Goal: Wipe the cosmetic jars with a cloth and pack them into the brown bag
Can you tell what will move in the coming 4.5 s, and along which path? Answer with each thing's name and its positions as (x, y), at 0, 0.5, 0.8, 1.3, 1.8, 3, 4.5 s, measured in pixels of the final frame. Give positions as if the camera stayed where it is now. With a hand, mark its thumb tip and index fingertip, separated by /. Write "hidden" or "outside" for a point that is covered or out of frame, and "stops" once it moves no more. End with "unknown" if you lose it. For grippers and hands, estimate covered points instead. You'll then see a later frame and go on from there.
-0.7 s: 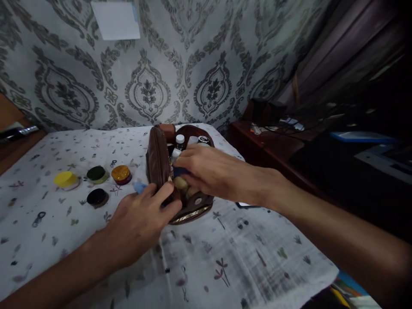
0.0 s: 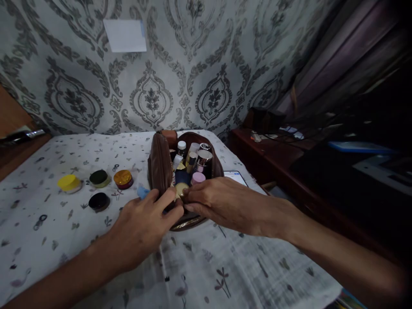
blue cloth: (143, 192) (124, 206) (116, 207) (101, 214) (93, 179) (99, 216) (97, 225)
red jar with gold lid: (123, 179) (123, 179) (123, 179) (123, 179) (123, 179) (125, 214) (120, 210)
left hand: (150, 212)/(174, 205) (134, 219)/(164, 204) (121, 218)/(142, 204) (109, 222)/(124, 210) (98, 177)/(102, 167) (103, 219)/(110, 199) (97, 203)/(107, 196)
right hand: (187, 205)/(192, 211) (186, 161)/(186, 168) (183, 154)/(176, 152) (177, 154)/(172, 153) (132, 198)/(124, 197) (106, 237)/(118, 203) (99, 242)/(121, 206)

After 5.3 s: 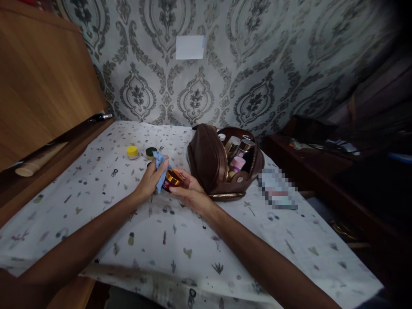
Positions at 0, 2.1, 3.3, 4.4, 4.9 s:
blue cloth: (161, 172) hidden (170, 163) (212, 146) (212, 145)
red jar with gold lid: (173, 179) (172, 173) (186, 165) (239, 141) (230, 147)
right hand: (170, 189)/(172, 172) (170, 189)/(174, 163) (189, 170)/(190, 155) (234, 144)/(237, 137) (230, 155)/(230, 146)

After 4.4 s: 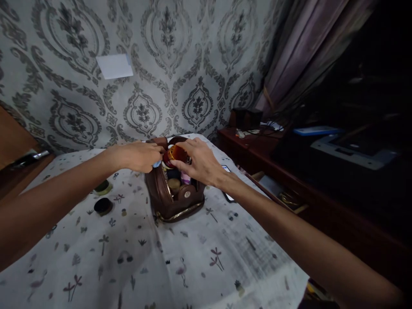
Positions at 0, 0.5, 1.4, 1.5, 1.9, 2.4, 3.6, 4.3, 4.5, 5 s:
blue cloth: (157, 164) (157, 163) (150, 161) (136, 165) (65, 181) (71, 196) (102, 219) (100, 225) (107, 223) (97, 229)
red jar with gold lid: (175, 156) (172, 162) (171, 169) stops
jar with yellow lid: (62, 199) (62, 199) (62, 199) (62, 199) (62, 199) hidden (116, 218) (111, 222) (113, 222) (100, 237)
left hand: (150, 163)/(162, 163) (148, 163)/(164, 163) (146, 163)/(163, 139) (136, 165)/(150, 141) (68, 177)/(67, 167) (79, 196)/(78, 186) (112, 215)/(112, 200) (95, 224)/(113, 201) (111, 220)/(123, 203) (108, 211)/(115, 209)
right hand: (170, 161)/(175, 151) (174, 170)/(174, 160) (179, 167)/(179, 167) (180, 165)/(181, 169) (129, 251)/(141, 254) (108, 223)/(114, 228) (114, 223)/(122, 209) (111, 224)/(123, 213) (110, 229)/(122, 212) (101, 249)/(110, 220)

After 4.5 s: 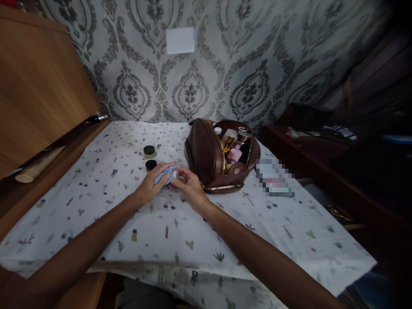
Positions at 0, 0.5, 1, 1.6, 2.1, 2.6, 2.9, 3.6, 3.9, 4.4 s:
blue cloth: (164, 176) (155, 179) (157, 185) (160, 181) (160, 181) (169, 186) (164, 192) (164, 183) (162, 183) (158, 174)
jar with yellow lid: (174, 174) (163, 183) (165, 176) (170, 173) (170, 174) (179, 182) (173, 180) (176, 178) (174, 175) (176, 173)
left hand: (170, 173)/(176, 165) (166, 167)/(167, 169) (159, 159)/(166, 169) (171, 178)/(170, 169) (171, 178)/(169, 170) (181, 191)/(176, 177) (172, 176)/(168, 185) (177, 183)/(174, 174) (175, 180)/(173, 172) (161, 164)/(162, 161)
right hand: (168, 180)/(173, 172) (160, 192)/(164, 175) (166, 180)/(169, 170) (173, 170)/(171, 174) (176, 168)/(172, 175) (186, 168)/(182, 179) (177, 172)/(182, 179) (181, 166)/(176, 175) stops

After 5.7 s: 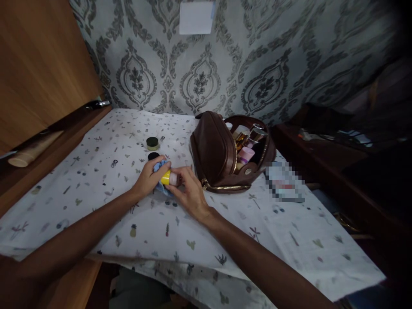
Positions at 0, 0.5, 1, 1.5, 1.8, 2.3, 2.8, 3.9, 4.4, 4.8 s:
blue cloth: (161, 172) (166, 173) (163, 172) (159, 176) (166, 170) (169, 183) (167, 174) hidden (218, 130) (213, 126)
jar with yellow lid: (169, 178) (175, 170) (171, 181) (167, 181) (176, 168) (176, 173) (183, 161) (235, 106) (221, 117) (221, 119)
left hand: (173, 163)/(162, 171) (182, 178)/(175, 158) (178, 171)/(166, 172) (165, 155)/(163, 163) (181, 179)/(173, 156) (176, 180)/(179, 165) (177, 165)/(175, 154) unknown
right hand: (166, 184)/(170, 174) (181, 165)/(178, 173) (174, 171)/(170, 176) (173, 176)/(166, 169) (184, 165)/(180, 166) (182, 165)/(178, 166) (195, 161)/(187, 155) (236, 106)/(234, 100) (220, 126)/(218, 121) (222, 127)/(219, 123)

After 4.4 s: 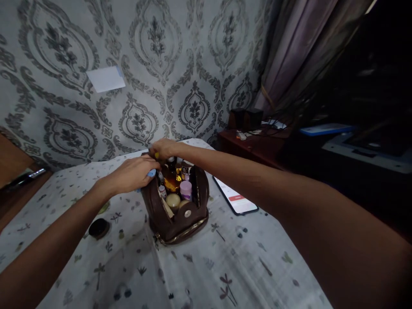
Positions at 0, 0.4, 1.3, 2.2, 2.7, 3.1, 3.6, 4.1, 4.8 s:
blue cloth: (151, 173) (140, 176) (92, 206) (97, 236) (85, 245) (95, 232) (87, 233) (94, 230) (90, 239)
pale jar with dark green lid: hidden hidden (95, 207) (103, 231) (96, 240) (111, 221) (97, 235) (105, 232) (101, 242)
left hand: (147, 174)/(161, 171) (141, 170)/(153, 161) (95, 205)/(94, 194) (104, 231)/(110, 214) (70, 229)/(85, 220) (95, 233)/(95, 226) (83, 225)/(90, 212) (88, 230)/(101, 211) (96, 236)/(100, 229)
right hand: (159, 163)/(155, 160) (161, 164)/(157, 161) (82, 238)/(98, 249) (99, 237)/(107, 229) (94, 243)/(109, 223) (112, 218)/(122, 215) (96, 237)/(109, 224) (100, 239)/(115, 219) (98, 239)/(109, 220)

